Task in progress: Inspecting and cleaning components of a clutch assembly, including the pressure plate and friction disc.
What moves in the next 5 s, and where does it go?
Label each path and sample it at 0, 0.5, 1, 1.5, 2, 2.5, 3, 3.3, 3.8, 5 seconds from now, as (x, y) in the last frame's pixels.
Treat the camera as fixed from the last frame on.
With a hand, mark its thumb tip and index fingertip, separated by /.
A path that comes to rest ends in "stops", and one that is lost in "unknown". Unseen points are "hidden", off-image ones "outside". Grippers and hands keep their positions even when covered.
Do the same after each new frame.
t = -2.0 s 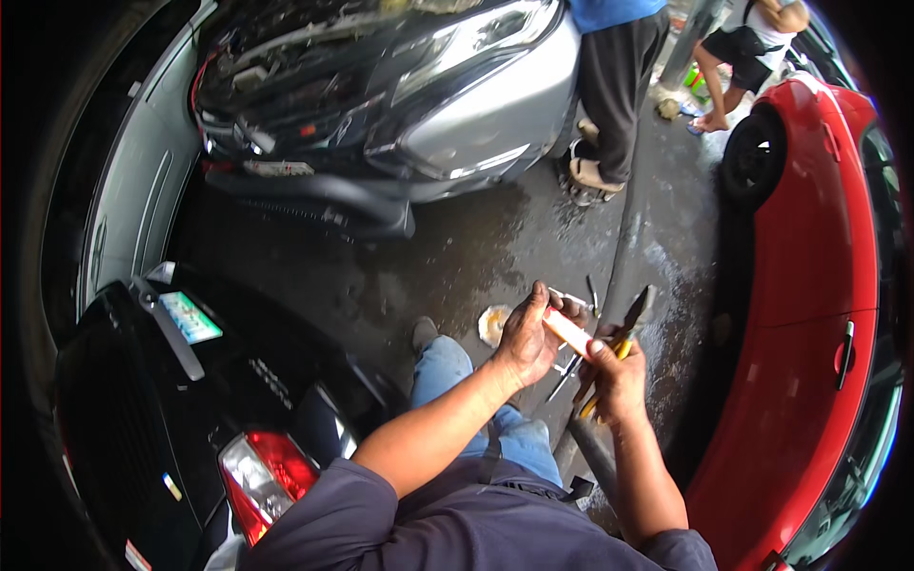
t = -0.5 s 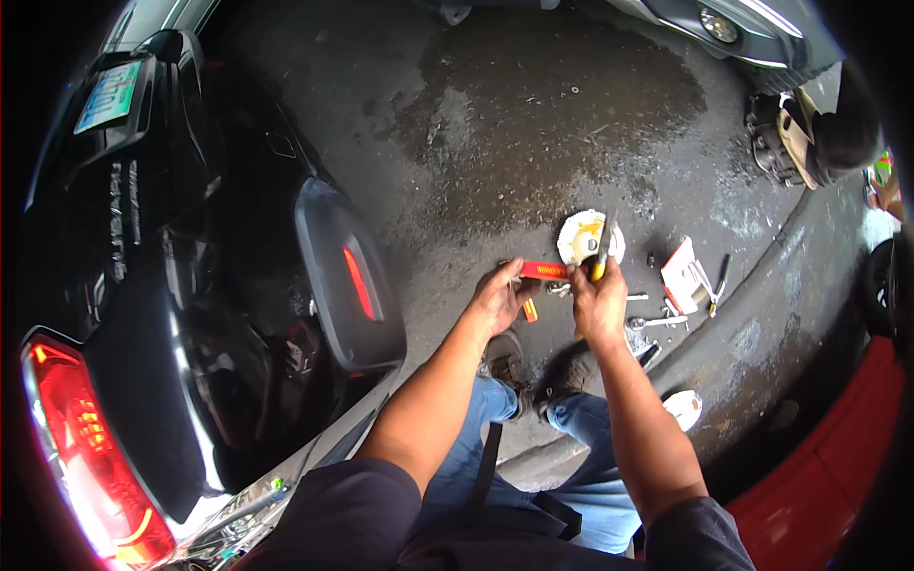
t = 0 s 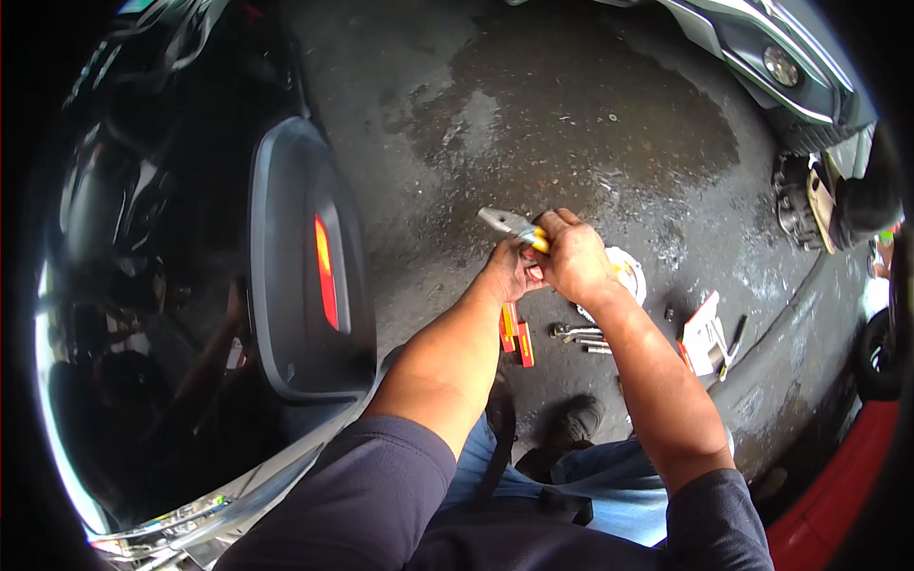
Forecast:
yellow-handled pliers: (531, 237) (587, 290) (571, 240) (581, 229) (581, 229) (586, 242) (568, 247) (579, 242) (560, 211) (523, 249)
small red and yellow carton: (533, 264) (562, 294) (510, 251) stops
clear plastic tube: hidden (490, 262) (529, 220) (538, 236) (539, 226) (514, 200) (484, 176) (486, 173) (498, 193) (480, 238)
left hand: (526, 226)/(546, 234) (482, 238)/(468, 254) (534, 192)/(523, 204) (552, 250)/(549, 263) (540, 242)/(528, 216) (523, 210)/(514, 211) (495, 185)/(484, 173) (499, 182)/(491, 170) (515, 198)/(513, 181) (490, 242)/(489, 235)
right hand: (543, 255)/(542, 232) (575, 295)/(590, 292) (551, 215)/(555, 236) (550, 217)/(561, 234) (553, 222)/(553, 227) (563, 236)/(563, 233) (566, 262)/(563, 247) (583, 251)/(579, 244) (574, 257)/(574, 225) (548, 276)/(534, 258)

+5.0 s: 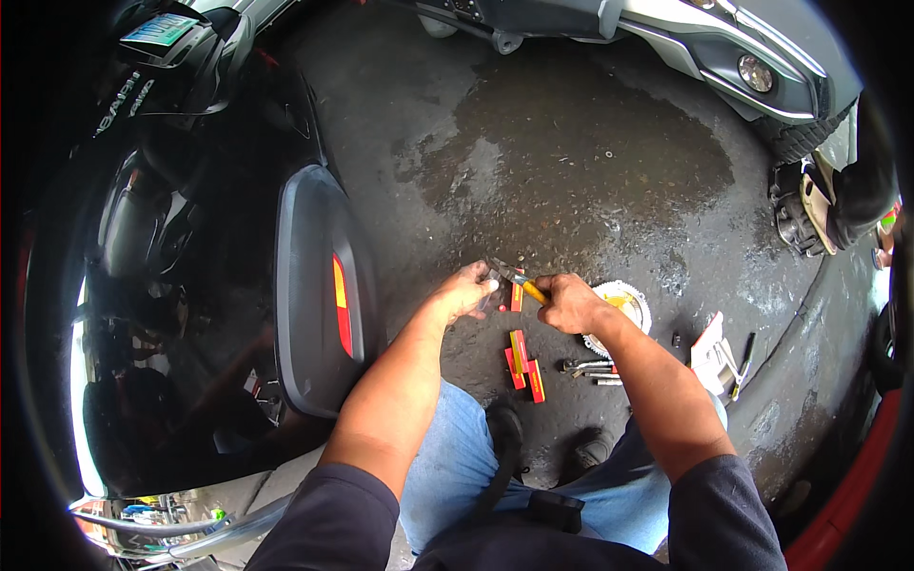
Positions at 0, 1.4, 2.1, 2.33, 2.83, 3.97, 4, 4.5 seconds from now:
yellow-handled pliers: (530, 287) (608, 307) (661, 369) (665, 361) (659, 351) (660, 348) (660, 348) (648, 351)
clear plastic tube: (490, 280) (532, 252) (623, 341) (626, 337) (621, 332) (625, 329) (625, 329) (620, 321)
left hand: (499, 282)/(499, 276) (541, 248)/(540, 250) (633, 328)/(632, 334) (640, 321)/(639, 329) (632, 316)/(633, 325) (634, 311)/(635, 322) (634, 311)/(635, 322) (618, 303)/(632, 321)
right hand: (554, 311)/(541, 296) (603, 330)/(604, 321) (667, 403)/(667, 382) (673, 391)/(674, 370) (677, 378)/(670, 356) (679, 369)/(680, 336) (679, 368)/(681, 332) (664, 376)/(670, 349)

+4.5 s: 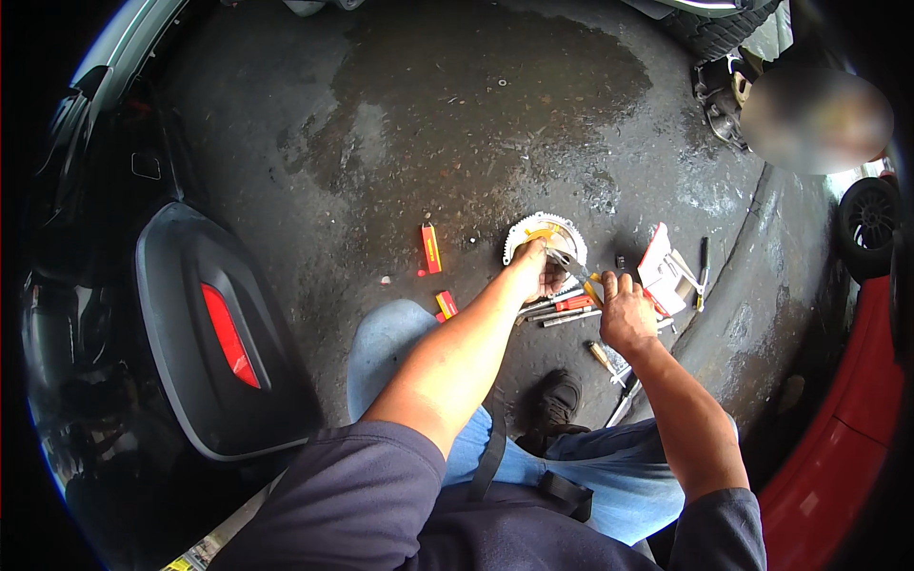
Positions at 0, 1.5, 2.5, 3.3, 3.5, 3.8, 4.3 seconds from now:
yellow-handled pliers: (588, 283) (593, 271) (592, 276) (575, 282) (568, 282) (552, 286) (533, 295)
clear plastic tube: (551, 256) (563, 245) (565, 246) (551, 242) (540, 252) (527, 253) (522, 256)
left hand: (544, 237)/(565, 253) (569, 255)/(563, 230) (569, 258)/(565, 231) (546, 224)/(544, 254) (541, 235)/(533, 256) (529, 240)/(527, 256) (521, 240)/(515, 261)
right hand: (613, 306)/(613, 275) (606, 306)/(608, 285) (608, 309)/(610, 281) (589, 305)/(593, 279) (584, 296)/(586, 281) (569, 306)/(570, 290) (541, 326)/(548, 303)

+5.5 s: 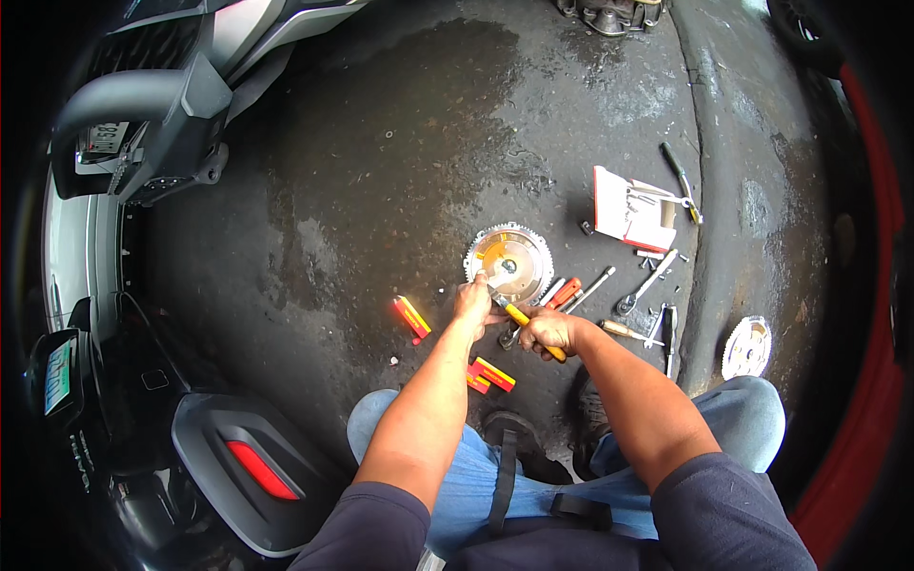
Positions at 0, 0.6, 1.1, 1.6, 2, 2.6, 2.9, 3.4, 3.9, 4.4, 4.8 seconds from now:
clear plastic tube: (493, 281) (487, 280) (487, 270) (490, 270) (488, 268) (492, 271) (487, 268) (492, 269) (498, 263) (490, 275) (489, 274)
left hand: (482, 267)/(492, 282) (480, 267)/(496, 275) (473, 257)/(483, 277) (470, 262)/(481, 277) (479, 255)/(483, 272) (489, 251)/(492, 266) (485, 248)/(490, 262) (497, 247)/(501, 264) (494, 240)/(491, 269) (491, 252)/(495, 269) (491, 252)/(496, 272)
right hand: (527, 347)/(509, 323) (523, 345)/(524, 335) (510, 334)/(499, 330) (536, 324)/(532, 291) (538, 340)/(538, 305) (528, 343)/(533, 313) (524, 351)/(525, 319) (525, 357)/(514, 325) (528, 321)/(531, 288) (524, 326)/(531, 319) (525, 328)/(531, 325)

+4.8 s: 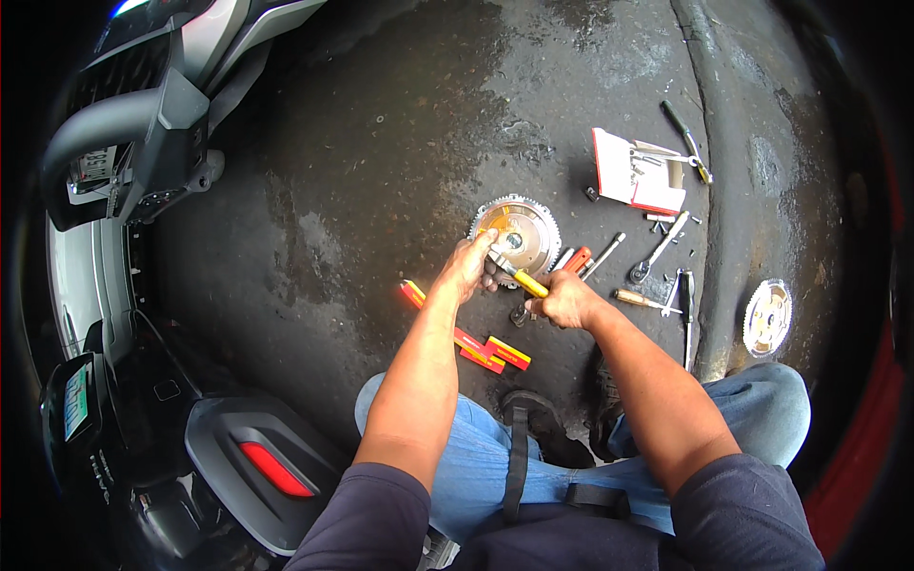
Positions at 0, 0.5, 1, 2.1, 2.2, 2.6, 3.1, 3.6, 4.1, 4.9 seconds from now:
yellow-handled pliers: (527, 281) (529, 281) (526, 281) (526, 275) (526, 275) (523, 287) (549, 339) (570, 335) stops
red and white cardboard box: (637, 173) (637, 173) (637, 173) (637, 173) (637, 173) (637, 173) (637, 173) (637, 173) (634, 170) (600, 148)
left hand: (493, 227)/(501, 247) (499, 229)/(503, 251) (496, 226)/(496, 247) (498, 218)/(496, 238) (499, 220)/(497, 240) (500, 231)/(504, 244) (504, 255)/(504, 263) (506, 261)/(496, 272) (503, 268)/(491, 286) (505, 270)/(491, 285)
right hand: (535, 304)/(541, 300) (530, 307)/(535, 308) (523, 305)/(522, 307) (521, 298)/(522, 302) (522, 300)/(523, 302) (517, 299)/(530, 278) (558, 333)/(569, 338) (603, 306)/(614, 302) (627, 200)/(650, 172) (622, 184)/(618, 165)

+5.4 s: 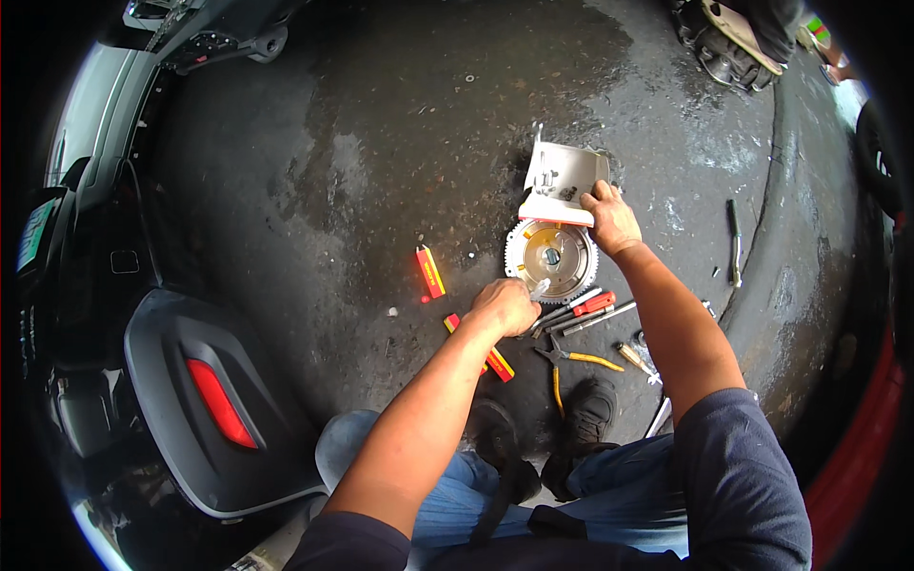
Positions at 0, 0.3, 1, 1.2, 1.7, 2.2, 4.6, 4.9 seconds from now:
clear plastic tube: (536, 290) (529, 286) (528, 241) (529, 244) (526, 231) (527, 233) (534, 204) (532, 205)
red and white cardboard box: (564, 184) (555, 177) (557, 173) (556, 178) (542, 184) (542, 183) (551, 180) (551, 180)
left hand: (535, 304)/(517, 299) (525, 303)/(510, 299) (520, 249)/(510, 232) (522, 253)/(513, 236) (521, 238)/(517, 221) (520, 238)/(518, 220) (537, 200)/(529, 194) (534, 202)/(526, 196)
right hand: (591, 212)/(590, 203) (572, 197)/(576, 178) (562, 200)/(560, 163) (574, 208)/(564, 192) (573, 187)/(564, 171) (563, 180)/(559, 175) (652, 474)/(654, 422) (653, 472)/(653, 425)

